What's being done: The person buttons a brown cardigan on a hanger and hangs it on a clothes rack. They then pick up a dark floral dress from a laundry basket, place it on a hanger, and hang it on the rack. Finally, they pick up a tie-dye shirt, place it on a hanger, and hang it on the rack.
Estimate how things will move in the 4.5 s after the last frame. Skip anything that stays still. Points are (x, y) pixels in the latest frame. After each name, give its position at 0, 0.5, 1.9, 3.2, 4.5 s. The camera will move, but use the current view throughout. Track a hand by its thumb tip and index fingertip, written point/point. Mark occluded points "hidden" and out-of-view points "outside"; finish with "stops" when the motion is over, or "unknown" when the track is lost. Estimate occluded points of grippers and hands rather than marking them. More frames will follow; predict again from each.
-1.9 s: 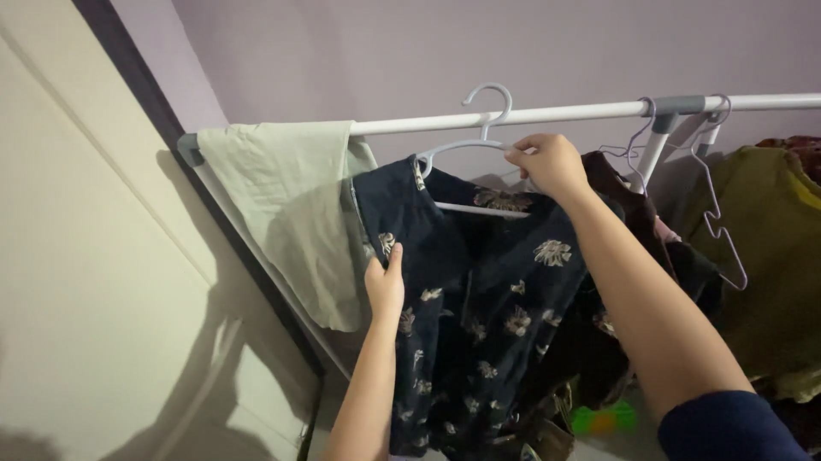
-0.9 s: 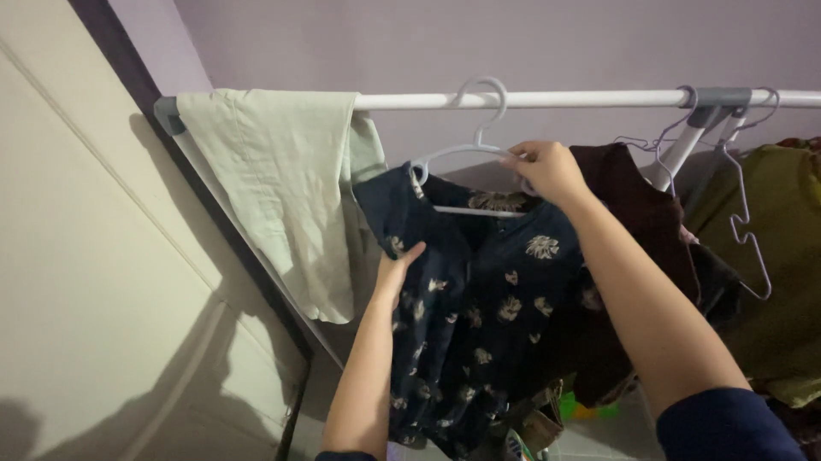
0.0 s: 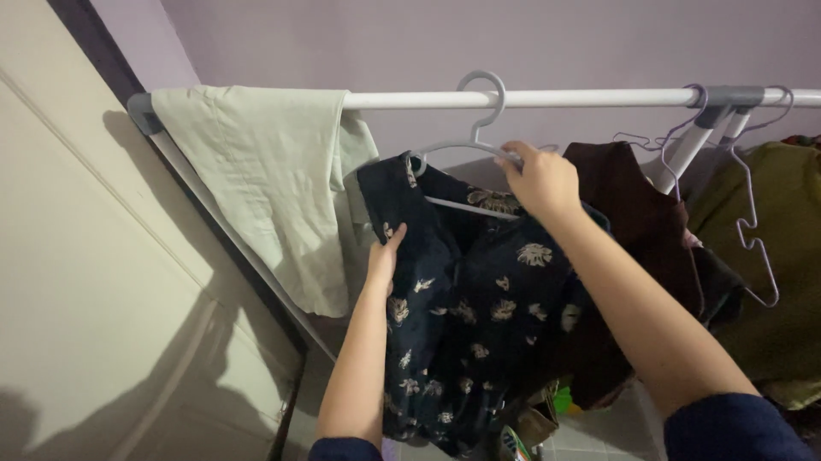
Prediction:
dark floral dress: (472, 297) (472, 308) (472, 317) (465, 306) (509, 332)
grey plastic hanger: (473, 154) (473, 166) (473, 166) (468, 168) (533, 172)
left hand: (408, 224)/(398, 236) (415, 223)/(387, 226) (455, 289)/(441, 284) (452, 284)/(441, 281) (372, 232)/(331, 222)
right hand: (502, 164)/(509, 147) (460, 261)/(474, 260) (448, 265)/(450, 264) (483, 179)/(485, 170) (559, 180)/(563, 165)

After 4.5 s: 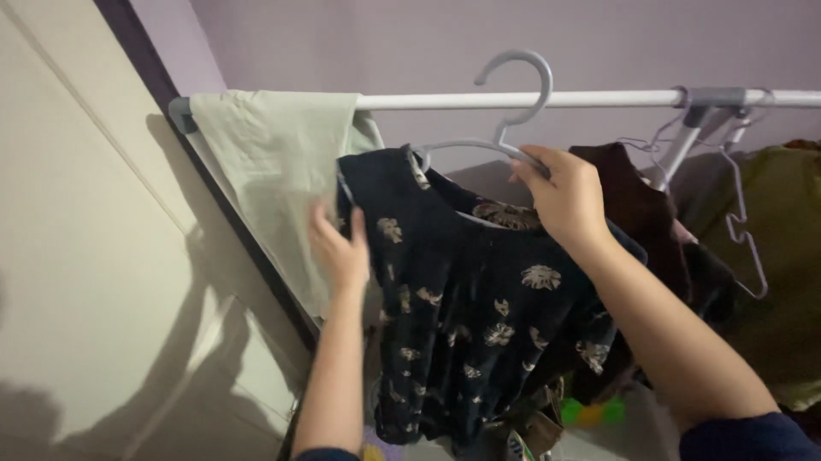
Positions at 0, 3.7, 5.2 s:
dark floral dress: (472, 295) outside outside
grey plastic hanger: (495, 156) hidden outside
left hand: (361, 212)/(325, 202) outside outside

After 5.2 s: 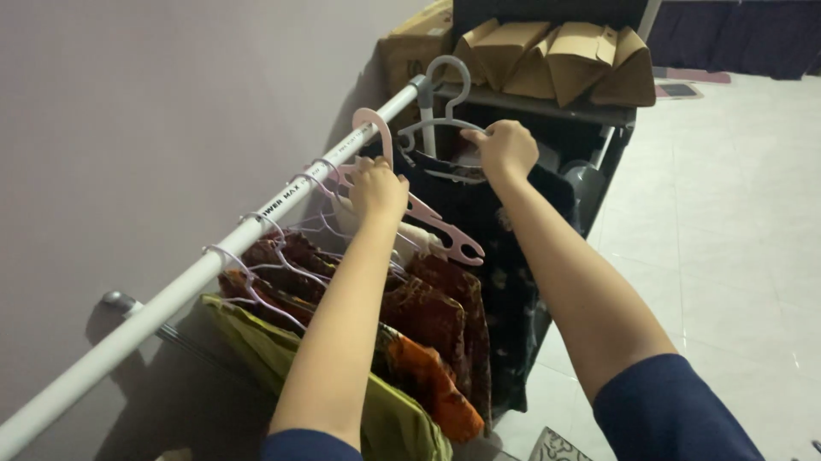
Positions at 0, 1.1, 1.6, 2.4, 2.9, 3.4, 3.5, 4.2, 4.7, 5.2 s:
dark floral dress: (520, 262) (474, 258) (477, 273) stops
grey plastic hanger: (446, 131) (405, 138) (411, 144) hidden hidden hidden hidden hidden hidden hidden
wide pink plastic hanger: (400, 195) (395, 194) (398, 195) (522, 297) hidden hidden hidden hidden hidden hidden
left hand: (401, 178)/(383, 171) (406, 172)/(381, 166) (409, 179)/(378, 167) (601, 416)/(563, 379) outside outside outside outside outside outside
right hand: (466, 137)/(481, 141) (433, 155)/(439, 149) (464, 178)/(478, 145) (628, 401)/(633, 364) outside outside outside outside outside outside

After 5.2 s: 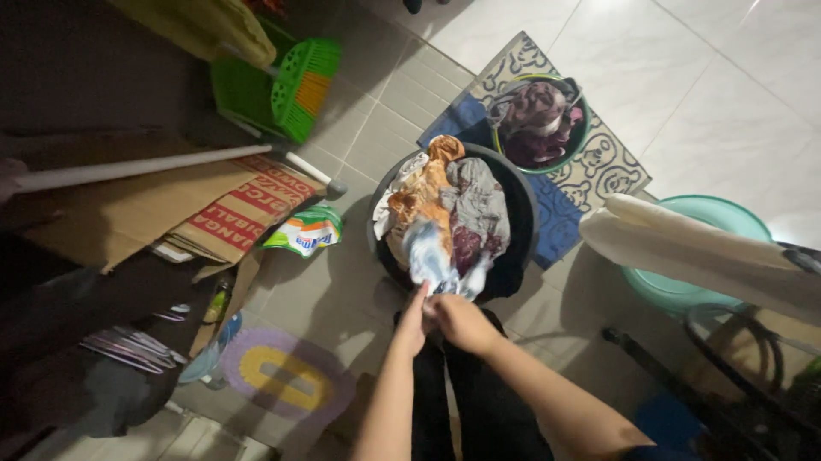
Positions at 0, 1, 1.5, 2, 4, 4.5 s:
blue and white tie-dye garment: (436, 266) (388, 323) outside outside outside outside
left hand: (431, 280)/(427, 285) (372, 348)/(350, 316) (296, 448)/(239, 429) outside outside outside
right hand: (433, 311)/(434, 303) (459, 336)/(420, 323) (345, 374)/(326, 336) (331, 405)/(256, 389) (509, 215)/(466, 206) (510, 410)/(381, 337)

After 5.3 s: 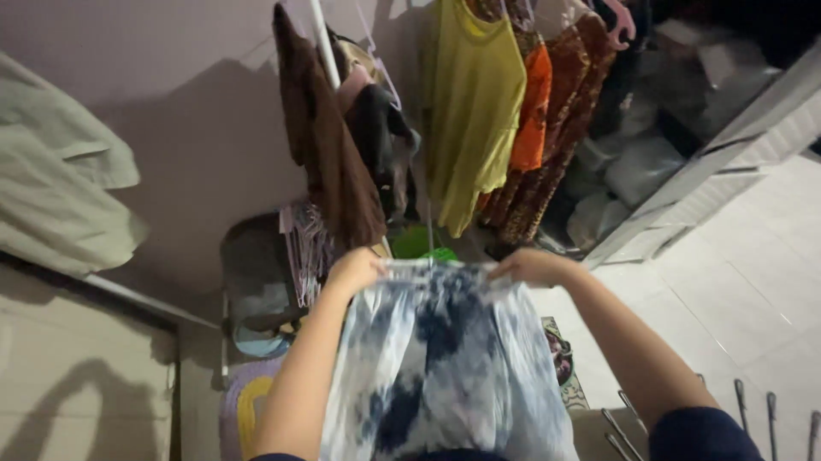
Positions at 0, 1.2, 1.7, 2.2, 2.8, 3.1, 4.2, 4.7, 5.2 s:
blue and white tie-dye garment: (443, 359) (242, 332) (225, 281) (235, 270) (238, 281) (241, 286) (274, 338) (297, 306) (332, 283)
lilac wire hanger: hidden hidden hidden (342, 255) (325, 242) (316, 220) (348, 171) (337, 190) (313, 216)
left hand: (373, 272)/(381, 275) (228, 318)/(247, 296) (220, 300)/(233, 276) (231, 285)/(250, 261) (235, 303)/(256, 281) (228, 305)/(252, 286) (234, 272)/(268, 234) (254, 241)/(270, 172) (178, 249)/(191, 236)
right hand: (513, 278)/(489, 277) (320, 289)/(320, 285) (331, 274)/(337, 265) (336, 256)/(341, 260) (317, 229)/(315, 233) (325, 221)/(326, 224) (403, 157)/(383, 175) (404, 185)/(385, 212) (377, 179)/(383, 189)

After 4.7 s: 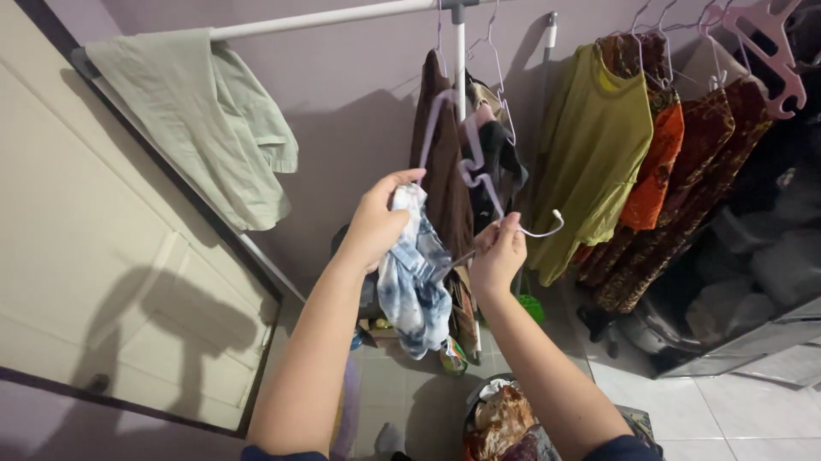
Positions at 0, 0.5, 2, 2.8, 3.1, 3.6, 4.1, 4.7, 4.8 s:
blue and white tie-dye garment: (413, 282) (435, 283) (515, 291) (584, 314) (621, 310) (609, 315) (585, 301) (526, 308) (496, 302)
lilac wire hanger: (462, 205) (435, 223) (514, 244) (612, 258) (645, 254) (661, 245) (626, 244) (548, 233) (510, 226)
left hand: (397, 222)/(423, 174) (334, 223)/(344, 216) (454, 262)/(457, 235) (537, 258)/(542, 230) (570, 256)/(581, 225) (595, 274)/(559, 272) (555, 240)/(538, 265) (471, 261)/(480, 236) (457, 245)/(461, 232)
right hand: (521, 213)/(498, 233) (496, 205)/(499, 215) (510, 229)/(521, 234) (605, 214)/(595, 203) (645, 223)/(631, 210) (684, 202)/(663, 196) (637, 211)/(622, 198) (546, 196)/(540, 189) (501, 195)/(498, 189)

